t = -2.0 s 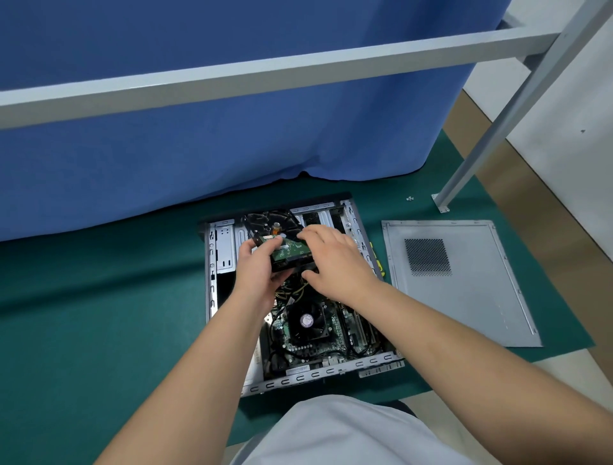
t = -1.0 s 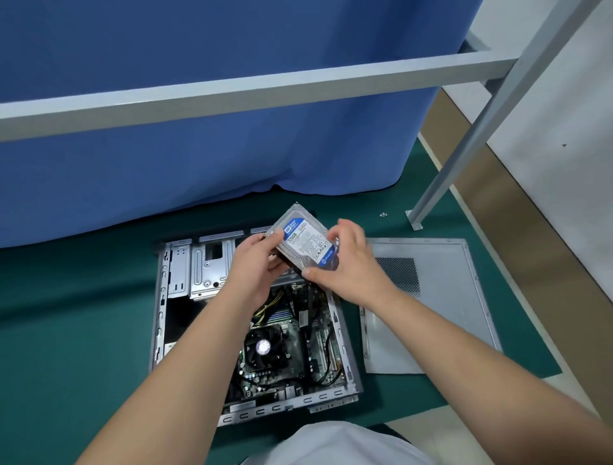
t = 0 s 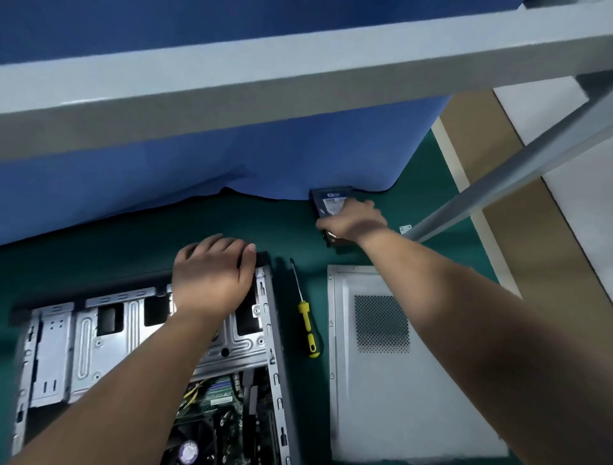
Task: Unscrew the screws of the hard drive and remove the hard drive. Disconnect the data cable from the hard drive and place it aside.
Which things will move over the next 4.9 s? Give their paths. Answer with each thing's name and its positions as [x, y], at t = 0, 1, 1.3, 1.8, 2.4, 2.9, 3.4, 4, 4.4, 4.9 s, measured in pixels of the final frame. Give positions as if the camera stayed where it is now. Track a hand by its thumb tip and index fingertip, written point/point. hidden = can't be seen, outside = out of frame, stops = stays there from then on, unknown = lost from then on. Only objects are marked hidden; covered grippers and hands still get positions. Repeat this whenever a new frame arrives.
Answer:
hard drive with blue and white label: [334, 209] [344, 198] stops
black data cable with white tag: [252, 398] [252, 398] [252, 398] [252, 398] [260, 374] [255, 385] [246, 413] outside [203, 459] [197, 438]
black power cable with connectors: hidden hidden hidden hidden [242, 443] [279, 455] outside outside [58, 461] [39, 436]
left hand: [246, 246]/[242, 257] [248, 250]/[244, 255] [231, 298]/[234, 265] [174, 405]/[187, 367] outside/[243, 456] outside outside outside outside outside
right hand: [320, 222]/[346, 211] [313, 251]/[314, 253] [267, 364]/[271, 346] [229, 444]/[246, 451] [248, 392]/[257, 396] [249, 389]/[254, 397] [241, 397]/[257, 371] [208, 418]/[218, 407] [165, 452]/[187, 461] [190, 443]/[221, 396]

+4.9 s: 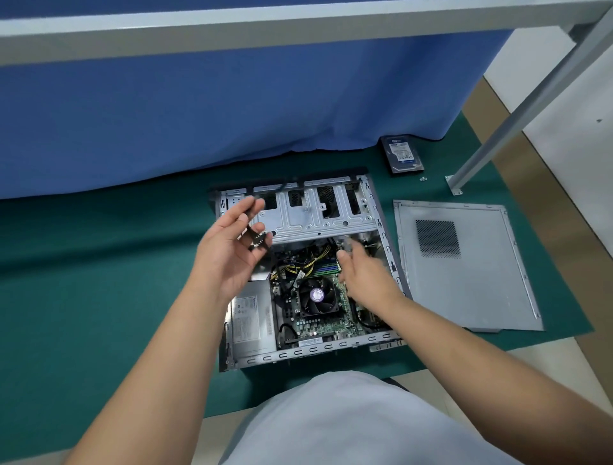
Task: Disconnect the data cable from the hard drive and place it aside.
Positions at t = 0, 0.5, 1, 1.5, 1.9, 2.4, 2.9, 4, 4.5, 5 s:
black data cable with white tag: [347, 247] [363, 258] [363, 258] [363, 258] [360, 236] [353, 225] [337, 208] [353, 242] stops
black power cable with connectors: [255, 239] [180, 214] [207, 237] [227, 258] [217, 238] [214, 253] stops
left hand: [247, 218]/[254, 201] [161, 209]/[147, 194] [214, 250]/[199, 236] [232, 265]/[230, 254] [221, 240]/[218, 238] [310, 251]/[311, 226] [318, 259]/[316, 227] [352, 262]/[343, 259] [355, 259]/[349, 248] [351, 260]/[342, 253]
right hand: [343, 250]/[353, 235] [265, 282]/[267, 259] [328, 252]/[335, 248] [365, 257]/[371, 258] [354, 233]/[359, 232] [346, 222]/[345, 217] [337, 214]/[340, 211] [335, 211]/[331, 200] [335, 213]/[335, 209] [334, 213]/[340, 214]

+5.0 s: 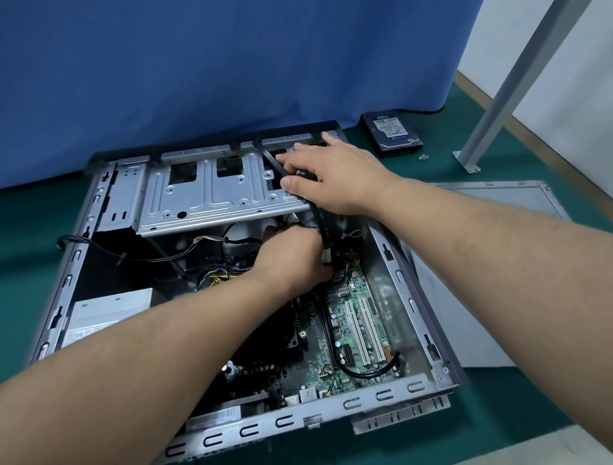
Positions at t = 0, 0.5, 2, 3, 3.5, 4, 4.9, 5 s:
black data cable with white tag: [322, 225] [321, 225] [310, 203] [197, 196] [230, 209] [237, 217] [267, 203] [280, 188]
left hand: [327, 265]/[313, 255] [331, 266]/[316, 255] [291, 243]/[311, 227] [256, 221]/[254, 231] [198, 176]/[214, 180] [208, 173]/[213, 174] [261, 153]/[256, 159] [271, 126]/[267, 136]
right hand: [283, 178]/[296, 181] [284, 180]/[297, 184] [293, 142]/[294, 167] [258, 239]/[250, 210] [289, 231]/[277, 219] [284, 241]/[267, 248] [290, 236]/[288, 233] [307, 210]/[308, 204]

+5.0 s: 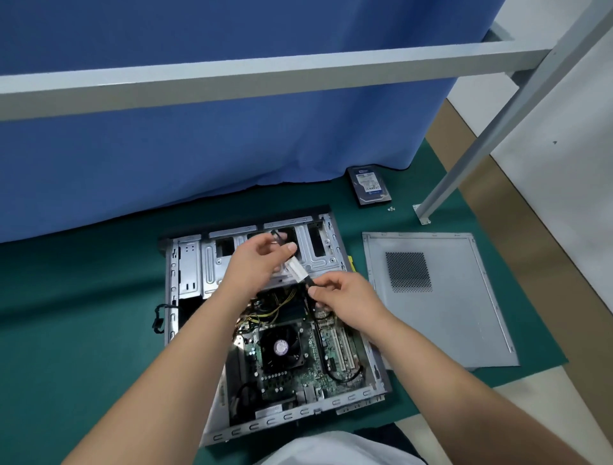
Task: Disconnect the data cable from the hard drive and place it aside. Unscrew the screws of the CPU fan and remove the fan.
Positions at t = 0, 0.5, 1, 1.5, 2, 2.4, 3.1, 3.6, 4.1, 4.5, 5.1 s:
black data cable with white tag: [296, 268] [353, 193] [339, 188] [328, 188] stops
left hand: [294, 239]/[288, 234] [272, 206]/[264, 225] [269, 210]/[262, 227] [272, 209]/[262, 230] [227, 276]/[226, 259] [207, 306]/[204, 280] [205, 305]/[204, 278] [204, 306]/[203, 278] [203, 308]/[204, 279] [204, 307]/[204, 278] [241, 338]/[234, 326]
right hand: [312, 285]/[313, 281] [357, 204]/[365, 210] [349, 203]/[355, 198] [346, 198]/[350, 200] [286, 290]/[283, 285] [257, 339]/[254, 317] [246, 331]/[246, 329] [244, 332]/[247, 332] [245, 331]/[246, 332] [240, 331]/[240, 332] [251, 327]/[247, 326]

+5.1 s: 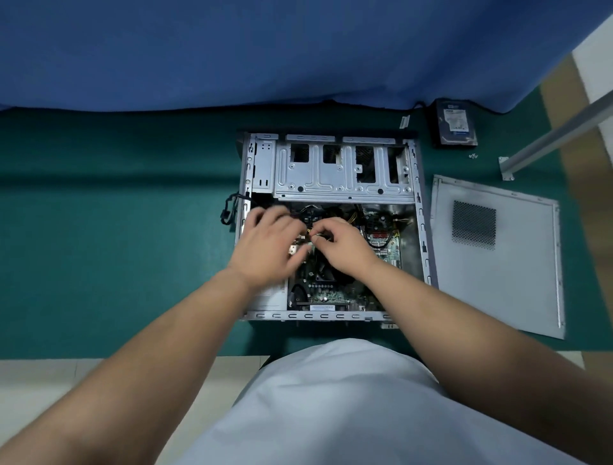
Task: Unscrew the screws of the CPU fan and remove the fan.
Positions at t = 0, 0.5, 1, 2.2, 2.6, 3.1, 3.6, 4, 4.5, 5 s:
yellow and green screwdriver: hidden hidden hidden [416, 203] [417, 174] [371, 215] [393, 218] [385, 225] [380, 228] [369, 232]
left hand: [306, 243]/[299, 231] [295, 223]/[299, 218] [304, 222]/[304, 215] [307, 220]/[305, 215] [323, 220]/[323, 198] [326, 239]/[332, 235] [339, 260]/[341, 246] [335, 275]/[342, 249] stops
right hand: [314, 237]/[310, 235] [312, 252]/[297, 237] [333, 241]/[321, 227] [423, 218]/[429, 215] [446, 198]/[453, 191] [409, 201]/[410, 188] [403, 211]/[426, 185] [392, 224]/[408, 195] [384, 229]/[397, 207] [373, 209]/[391, 200]

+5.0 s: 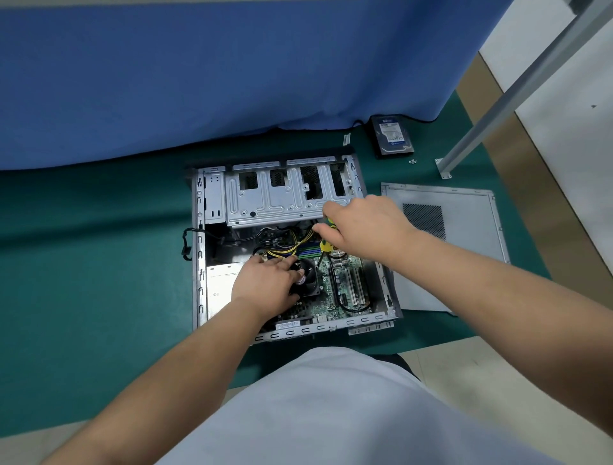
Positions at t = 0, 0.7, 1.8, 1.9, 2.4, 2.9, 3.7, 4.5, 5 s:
right hand: [317, 223]/[335, 212] [315, 213]/[338, 208] [307, 225]/[326, 214] [320, 243]/[324, 227] [320, 245]/[315, 230] [325, 237]/[321, 227] [310, 235]/[325, 223] [318, 251]/[319, 229] [317, 248]/[323, 227]

